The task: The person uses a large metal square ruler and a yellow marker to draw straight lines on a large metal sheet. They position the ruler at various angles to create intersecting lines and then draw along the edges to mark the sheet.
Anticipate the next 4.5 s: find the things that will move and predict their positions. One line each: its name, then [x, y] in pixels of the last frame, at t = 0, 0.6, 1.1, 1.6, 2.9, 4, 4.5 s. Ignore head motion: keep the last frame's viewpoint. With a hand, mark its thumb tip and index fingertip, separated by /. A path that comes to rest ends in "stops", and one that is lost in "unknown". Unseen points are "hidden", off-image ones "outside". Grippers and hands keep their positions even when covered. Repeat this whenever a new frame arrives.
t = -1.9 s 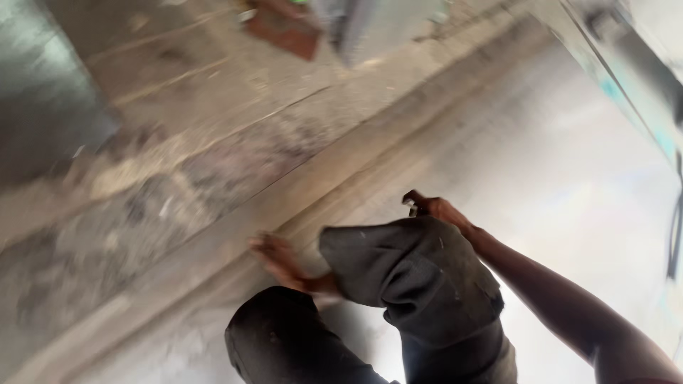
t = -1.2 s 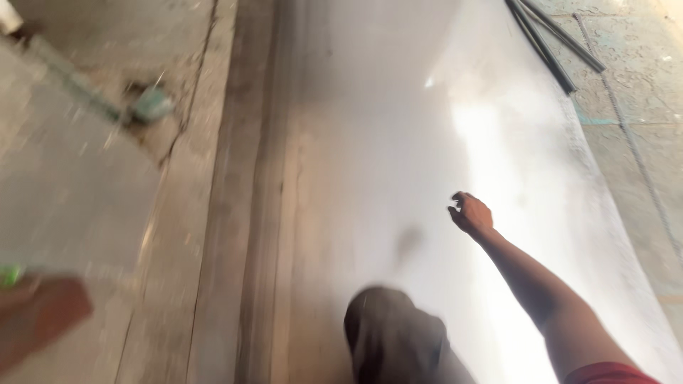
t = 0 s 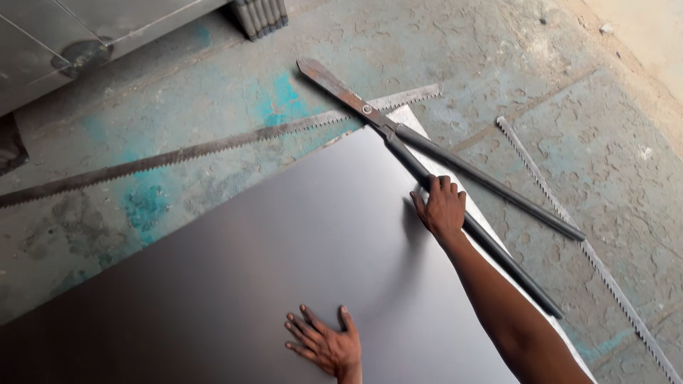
large long-handled metal shears: [410, 147] [412, 97] [411, 14] [411, 14] hidden hidden hidden
long toothed saw blade: [181, 155] [181, 155] [192, 139] [184, 157] outside outside outside
right hand: [415, 195]/[433, 181] [419, 109]/[432, 106] [337, 85]/[342, 70] [344, 114]/[352, 95] unknown

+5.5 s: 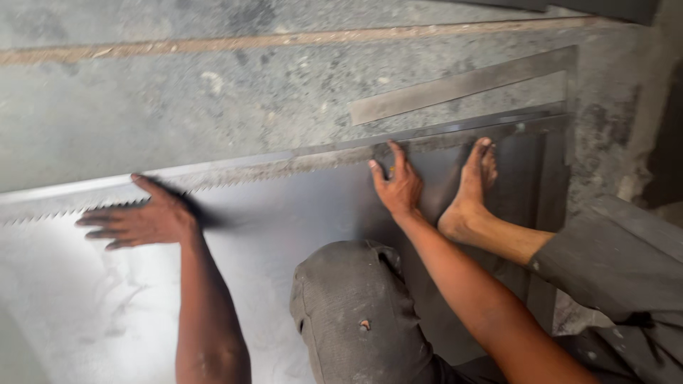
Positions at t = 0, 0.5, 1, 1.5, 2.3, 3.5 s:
long toothed saw blade: [272, 169] [316, 161] [305, 165] [250, 176] [174, 188] [213, 175]
small yellow marker: hidden [393, 169] [394, 170] [394, 170] [33, 171] [470, 113]
right hand: [371, 166]/[391, 142] [376, 162]/[394, 139] [371, 162]/[388, 141] [376, 162]/[392, 142] [50, 169]/[34, 164] [479, 126]/[477, 113]

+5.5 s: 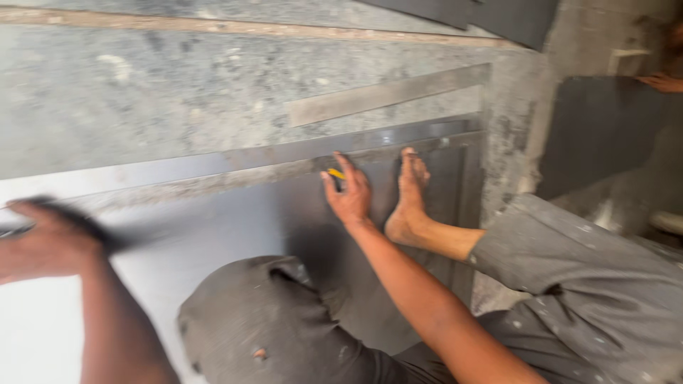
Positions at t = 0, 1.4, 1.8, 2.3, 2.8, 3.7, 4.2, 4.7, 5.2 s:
long toothed saw blade: [203, 186] [165, 192] [123, 200] [112, 199] [131, 194] [378, 138] stops
L-shaped metal square ruler: [411, 89] [411, 89] [411, 89] [411, 89] [411, 89] [411, 89] [430, 88] [541, 125] [441, 196]
small yellow marker: [336, 174] [337, 173] [306, 114] outside [110, 163] [371, 136] [588, 223] [544, 209] [512, 199]
left hand: [11, 205]/outside [8, 203]/outside [14, 201]/outside [25, 213]/outside [28, 208]/outside [228, 84]/[205, 58] [333, 117]/[330, 64] [452, 164]/[444, 154] [394, 214]/[382, 208]
right hand: [323, 174]/[336, 152] [326, 173]/[339, 152] [309, 126]/[308, 106] outside outside [378, 144]/[383, 128] [570, 222]/[579, 216] [483, 255]/[483, 255] [509, 198]/[509, 191]

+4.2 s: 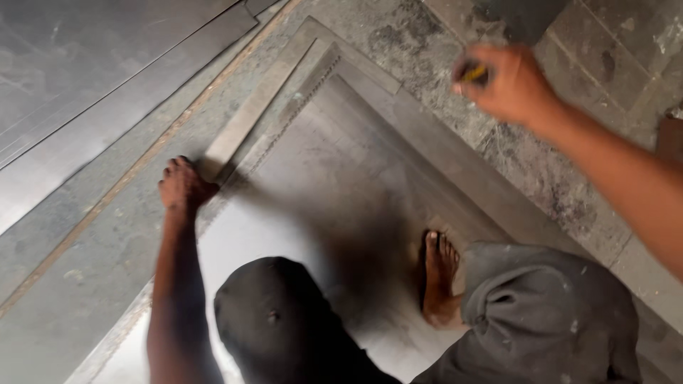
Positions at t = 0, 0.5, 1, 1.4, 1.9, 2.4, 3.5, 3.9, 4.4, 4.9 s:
L-shaped metal square ruler: [267, 91] [322, 48] [346, 164] [336, 161] [334, 166] [331, 170] [330, 171] [330, 169] [323, 187] [325, 190]
small yellow marker: [474, 74] [461, 83] [452, 89] [430, 110] [412, 120] [400, 121] [401, 120] hidden hidden hidden
left hand: [216, 183]/[179, 155] [262, 164]/[256, 160] [317, 213]/[301, 216] [305, 213]/[288, 209] [306, 217]/[294, 206] [307, 217]/[294, 208] [308, 216]/[296, 208] [309, 214]/[294, 202] [269, 276]/[248, 273] [270, 277]/[252, 266]
right hand: [454, 90]/[458, 75] [487, 158]/[490, 156] [447, 91]/[440, 85] [422, 113]/[419, 104] [412, 122]/[407, 115] [397, 126]/[395, 119] [397, 126]/[395, 119] [418, 164]/[417, 164] [380, 154]/[380, 151] [381, 157]/[381, 156]

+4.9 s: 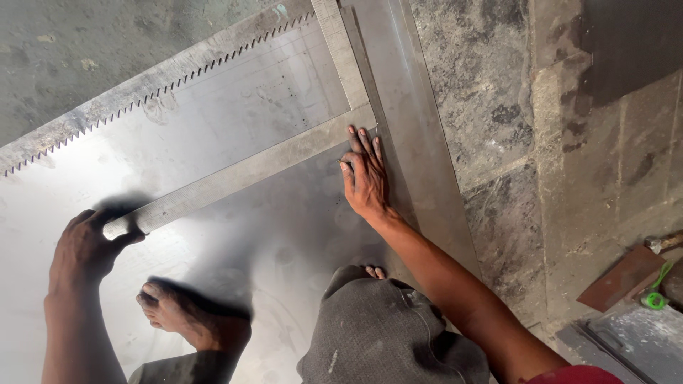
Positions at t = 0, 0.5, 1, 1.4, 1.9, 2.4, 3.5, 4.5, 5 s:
L-shaped metal square ruler: [256, 170] [268, 164] [272, 164] [247, 173] [233, 182] [222, 187] outside outside [1, 279]
small yellow marker: hidden hidden hidden [92, 267] [86, 265] [167, 259] hidden hidden hidden
left hand: [144, 237]/[127, 213] [146, 234]/[133, 210] [142, 191]/[148, 193] [155, 191]/[152, 189] [151, 193]/[145, 191] [117, 210]/[114, 204] outside outside outside
right hand: [345, 163]/[347, 161] [344, 161]/[347, 159] [203, 250]/[197, 256] [99, 274]/[95, 266] [92, 266]/[96, 261] [166, 263]/[175, 256] [64, 289]/[72, 281] [63, 288]/[71, 281] [60, 284]/[68, 276]

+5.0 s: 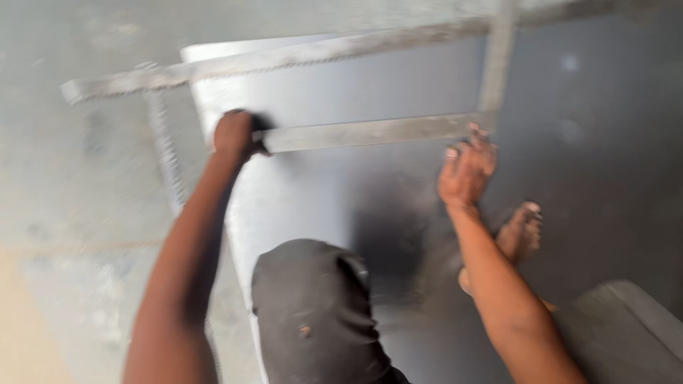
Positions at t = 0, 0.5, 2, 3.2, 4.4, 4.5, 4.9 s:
L-shaped metal square ruler: [390, 131] [381, 133] [366, 134] stops
small yellow marker: hidden [258, 182] [231, 160] [225, 160] [231, 159] [232, 160] [240, 161]
left hand: [265, 156]/[254, 135] [274, 117]/[274, 116] stops
right hand: [451, 151]/[457, 146] [271, 189]/[269, 181] [238, 165]/[242, 158] [231, 167]/[234, 157] [240, 180]/[243, 175] [252, 212]/[255, 205] [238, 166]/[240, 155]

